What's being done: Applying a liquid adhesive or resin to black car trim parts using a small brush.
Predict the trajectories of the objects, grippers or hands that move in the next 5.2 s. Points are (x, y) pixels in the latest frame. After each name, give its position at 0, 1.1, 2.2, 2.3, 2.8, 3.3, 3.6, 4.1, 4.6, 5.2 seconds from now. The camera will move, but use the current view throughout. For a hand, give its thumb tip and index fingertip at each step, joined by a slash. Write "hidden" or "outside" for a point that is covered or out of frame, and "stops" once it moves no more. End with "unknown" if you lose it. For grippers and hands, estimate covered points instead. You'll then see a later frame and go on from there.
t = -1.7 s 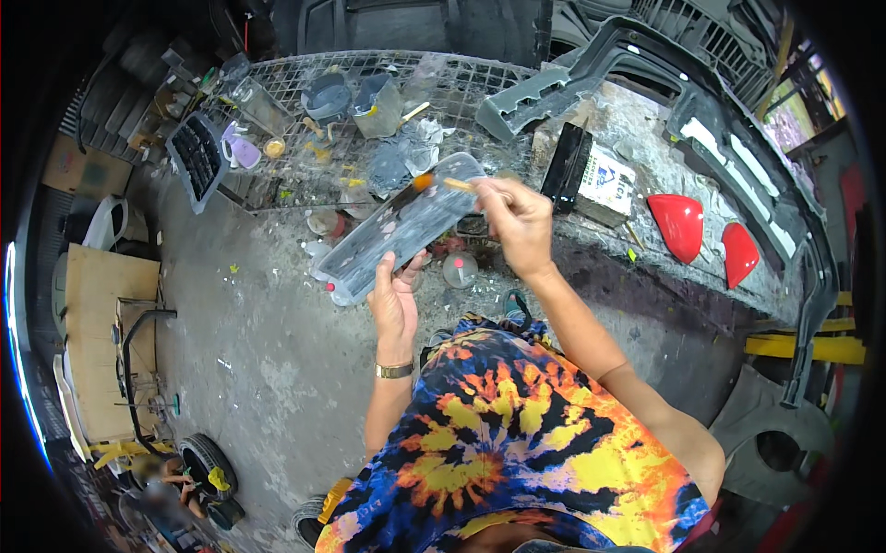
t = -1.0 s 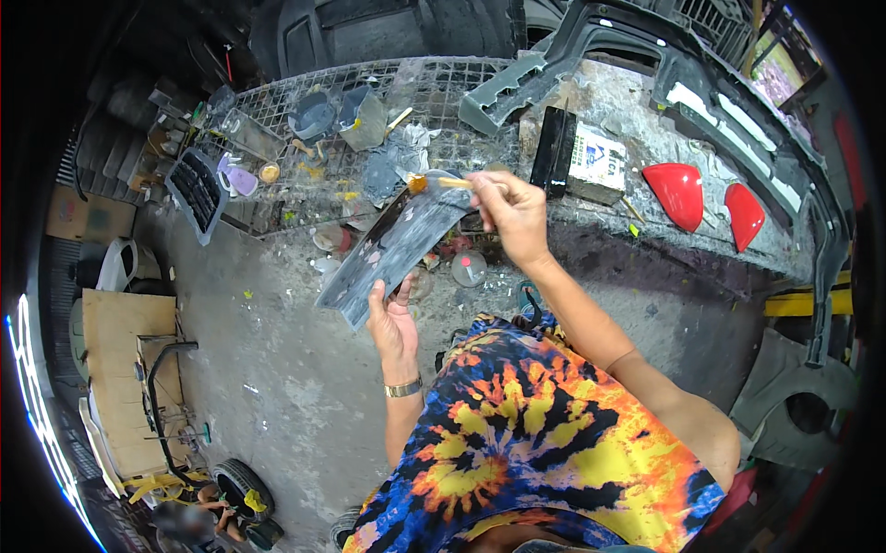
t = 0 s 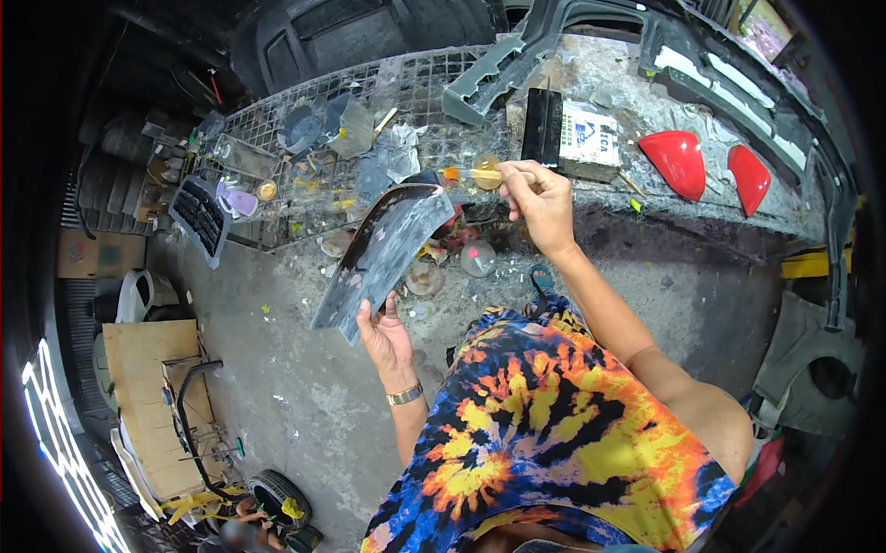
black and gray car trim piece: (383, 254) (372, 259) (387, 251) (388, 246) (402, 252) (409, 242) (404, 241) (417, 238) (409, 244) (406, 245)
small orange-bristled brush: (479, 174) (472, 191) (494, 117) (475, 114) (401, 220) (362, 296) (364, 279) (357, 302) (360, 300) (360, 310)
left hand: (364, 300)/(365, 285) (357, 311)/(358, 300) (388, 279)/(382, 265) (391, 273)/(388, 259) (406, 268)/(402, 254) (409, 276)/(414, 268) (409, 268)/(414, 254) (421, 266)/(431, 254) (414, 271)/(423, 264) (422, 274)/(426, 269)
right hand: (504, 172)/(495, 172) (504, 194)/(496, 189) (506, 100)/(501, 105) (500, 94)/(492, 99) (423, 197)/(419, 200) (385, 300)/(375, 293) (387, 272)/(382, 266) (389, 306)/(369, 302) (408, 307)/(382, 307) (403, 315)/(380, 314)

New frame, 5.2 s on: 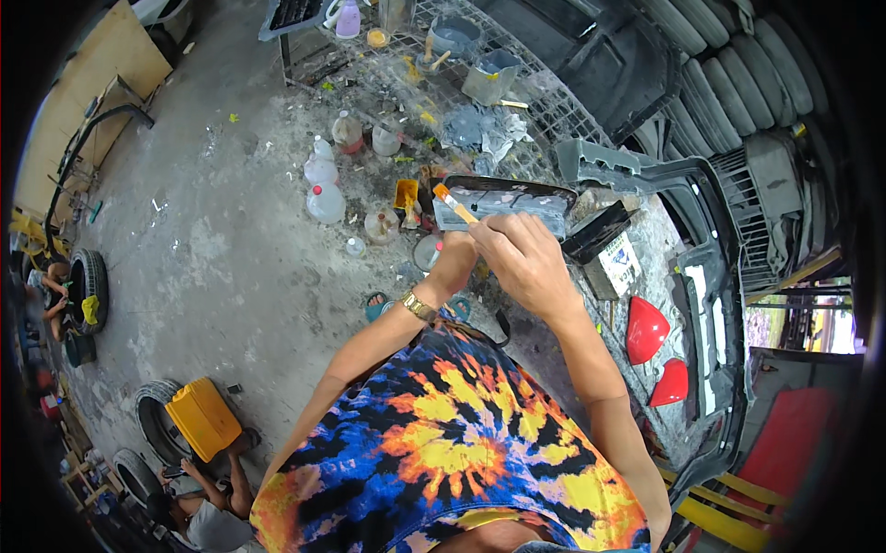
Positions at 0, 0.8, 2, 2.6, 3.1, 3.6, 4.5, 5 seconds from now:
black and gray car trim piece: (504, 202) (515, 195) (505, 201) (501, 193) (486, 196) (457, 193) (511, 181) (517, 178)
small orange-bristled brush: (460, 209) (448, 209) (504, 196) (462, 203) (616, 210) (593, 202) (546, 190) (530, 193)
left hand: (491, 232)/(496, 232) (492, 233)/(492, 230) (491, 212)/(497, 207) (487, 215)/(499, 210) (474, 215)/(476, 199) (432, 218)/(431, 200) (497, 199)/(500, 196) (502, 198)/(505, 189)
right hand: (487, 249)/(482, 230) (475, 238)/(467, 221) (528, 216)/(528, 206) (485, 225)/(485, 213) (634, 228)/(627, 221) (554, 204)/(555, 206) (571, 207)/(563, 199) (539, 222)/(540, 211)

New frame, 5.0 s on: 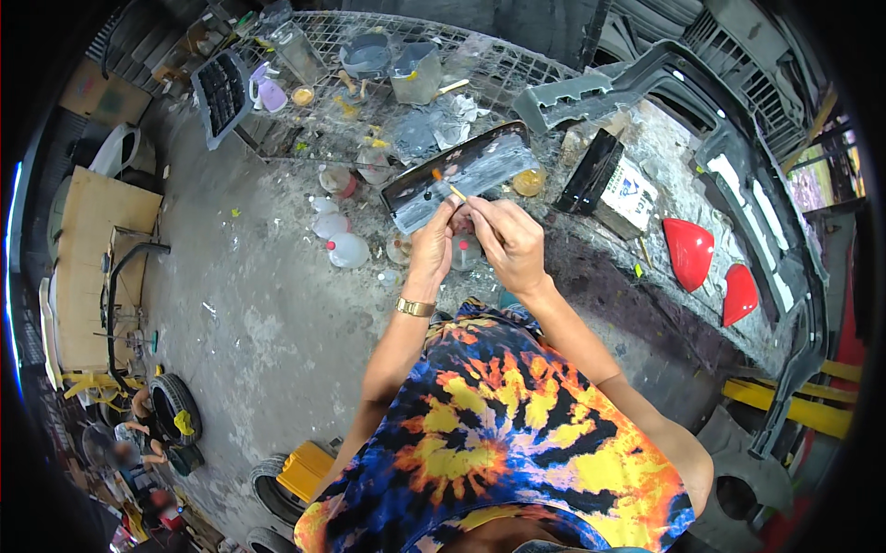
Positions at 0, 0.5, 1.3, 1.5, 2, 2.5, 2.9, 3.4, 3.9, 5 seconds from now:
black and gray car trim piece: (457, 173) (453, 174) (449, 183) (444, 183) (448, 178) (450, 185) (451, 186) (460, 188) (447, 194) (432, 189)
small orange-bristled brush: (455, 191) (486, 167) (511, 157) (537, 158) (435, 197) (490, 189) (448, 203) (418, 231) (489, 185) (473, 192)
left hand: (450, 200)/(452, 189) (452, 200)/(449, 184) (447, 208)/(440, 185) (436, 210)/(429, 187) (439, 211)/(441, 203) (442, 213)/(440, 194) (444, 217)/(445, 205) (445, 225)/(450, 217) (443, 225)/(444, 210) (415, 227)/(419, 220)
right hand: (479, 214)/(475, 203) (516, 178)/(508, 170) (540, 169)/(533, 160) (564, 174)/(557, 165) (468, 207)/(458, 199) (527, 206)/(519, 196) (481, 211)/(473, 201) (459, 237)/(452, 225) (523, 198)/(516, 189) (488, 220)/(490, 204)

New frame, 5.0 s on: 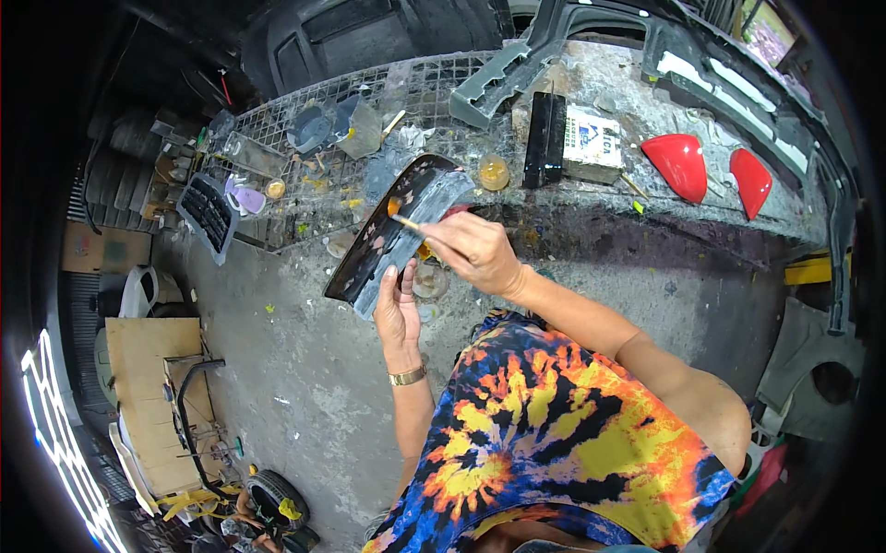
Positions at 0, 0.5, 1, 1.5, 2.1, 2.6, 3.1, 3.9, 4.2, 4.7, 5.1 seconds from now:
black and gray car trim piece: (392, 232) (393, 236) (389, 234) (390, 238) (385, 240) (384, 248) (383, 257) (399, 243) (394, 242) (395, 228) (396, 230)
small orange-bristled brush: (411, 224) (466, 169) (411, 237) (482, 167) (425, 213) (503, 163) (485, 148) (530, 123) (516, 129) (374, 296) (368, 301)
left hand: (391, 271)/(394, 263) (384, 277)/(389, 269) (386, 275)/(388, 267) (380, 280)/(383, 273) (381, 281)/(384, 274) (371, 297)/(372, 286) (377, 309)/(370, 297) (414, 275)/(403, 260) (410, 264)/(405, 252) (415, 241)/(425, 231) (428, 251)/(416, 228)
right hand: (437, 241)/(429, 228) (490, 177)/(482, 169) (443, 243)/(434, 233) (507, 176)/(498, 168) (456, 219)/(449, 209) (532, 158)/(520, 159) (516, 137)/(505, 138) (559, 122)/(550, 114) (550, 125)/(542, 121) (410, 300)/(390, 293) (406, 312)/(377, 304)

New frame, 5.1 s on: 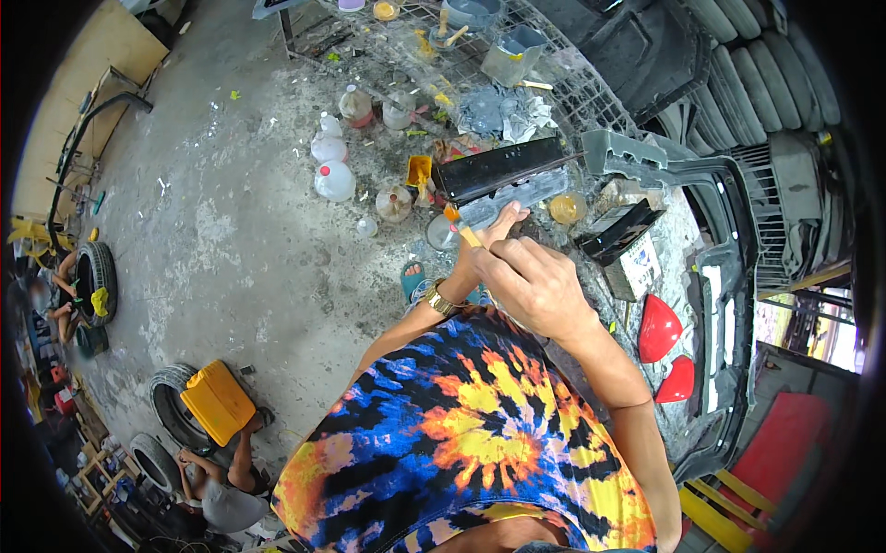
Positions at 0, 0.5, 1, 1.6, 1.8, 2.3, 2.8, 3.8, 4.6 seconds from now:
black and gray car trim piece: (501, 180) (505, 181) (507, 184) (515, 191) (508, 193) (494, 183) (470, 165) (543, 168) (622, 207)
small orange-bristled brush: (469, 235) (497, 233) (539, 210) (609, 212) (617, 216) (608, 216) (599, 223) (673, 232) (720, 301)
left hand: (511, 227)/(516, 197) (505, 234)/(511, 202) (503, 219)/(509, 211) (474, 223)/(476, 203) (450, 219)/(457, 205) (414, 205)/(424, 200) (384, 184)/(398, 184) (460, 194)/(471, 193) (574, 221)/(578, 215)
right hand: (495, 282)/(487, 254) (526, 248)/(525, 235) (567, 218)/(558, 212) (635, 220)/(624, 216) (645, 228)/(634, 223) (638, 228)/(626, 222) (606, 256)/(606, 242) (677, 260)/(678, 251) (726, 326)/(724, 314)

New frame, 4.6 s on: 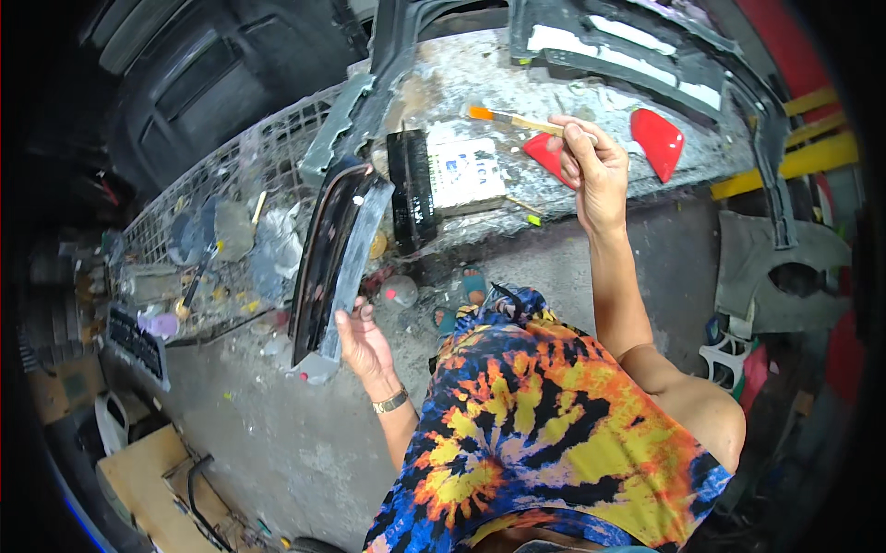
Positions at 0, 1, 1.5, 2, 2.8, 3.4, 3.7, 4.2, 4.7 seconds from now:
black and gray car trim piece: (334, 260) (474, 182) (481, 186) stops
small orange-bristled brush: (526, 123) (612, 104) (591, 127) (584, 129) (566, 145) (563, 170) (560, 185) (567, 191) (569, 188)
clear cup of amber resin: (377, 243) (377, 243) (377, 243) (377, 243) (377, 243) (377, 243) (377, 243) (376, 241) (407, 308)
left hand: (338, 317)/(340, 300) (480, 212)/(486, 211) (486, 215)/(487, 210) (493, 218)/(498, 214) (453, 347)/(455, 348) (356, 271)/(359, 267) (356, 244)/(359, 248) (365, 246)/(348, 238) (386, 335)/(364, 331)
right hand: (572, 130)/(554, 118) (641, 96)/(627, 94) (619, 110)/(606, 113) (610, 111)/(597, 113) (595, 128)/(581, 129) unknown

